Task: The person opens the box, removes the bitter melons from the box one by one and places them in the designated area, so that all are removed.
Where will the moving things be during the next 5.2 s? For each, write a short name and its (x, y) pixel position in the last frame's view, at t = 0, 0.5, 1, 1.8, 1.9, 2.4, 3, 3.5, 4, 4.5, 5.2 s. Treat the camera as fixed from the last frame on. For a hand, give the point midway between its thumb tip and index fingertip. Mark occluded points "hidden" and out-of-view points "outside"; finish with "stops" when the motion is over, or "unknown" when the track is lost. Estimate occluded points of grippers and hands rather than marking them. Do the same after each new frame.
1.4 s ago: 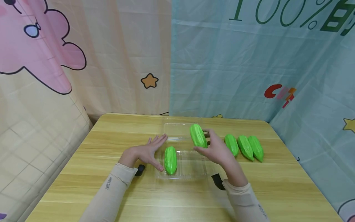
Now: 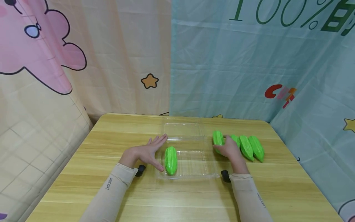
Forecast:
right hand: (219, 141) (222, 142) (222, 146) (226, 142) (225, 141) (213, 135) (192, 142) (179, 150) (172, 157) (168, 161) (172, 159)

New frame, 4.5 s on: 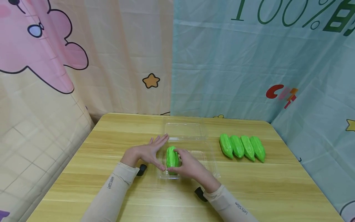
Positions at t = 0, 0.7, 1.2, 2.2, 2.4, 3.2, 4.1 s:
green bitter melon: (172, 160) (176, 158) (176, 157) (182, 147) (186, 143) (211, 128) (243, 126)
right hand: (169, 160) (173, 159) (174, 159) (180, 149) (184, 145) (210, 130) (245, 128)

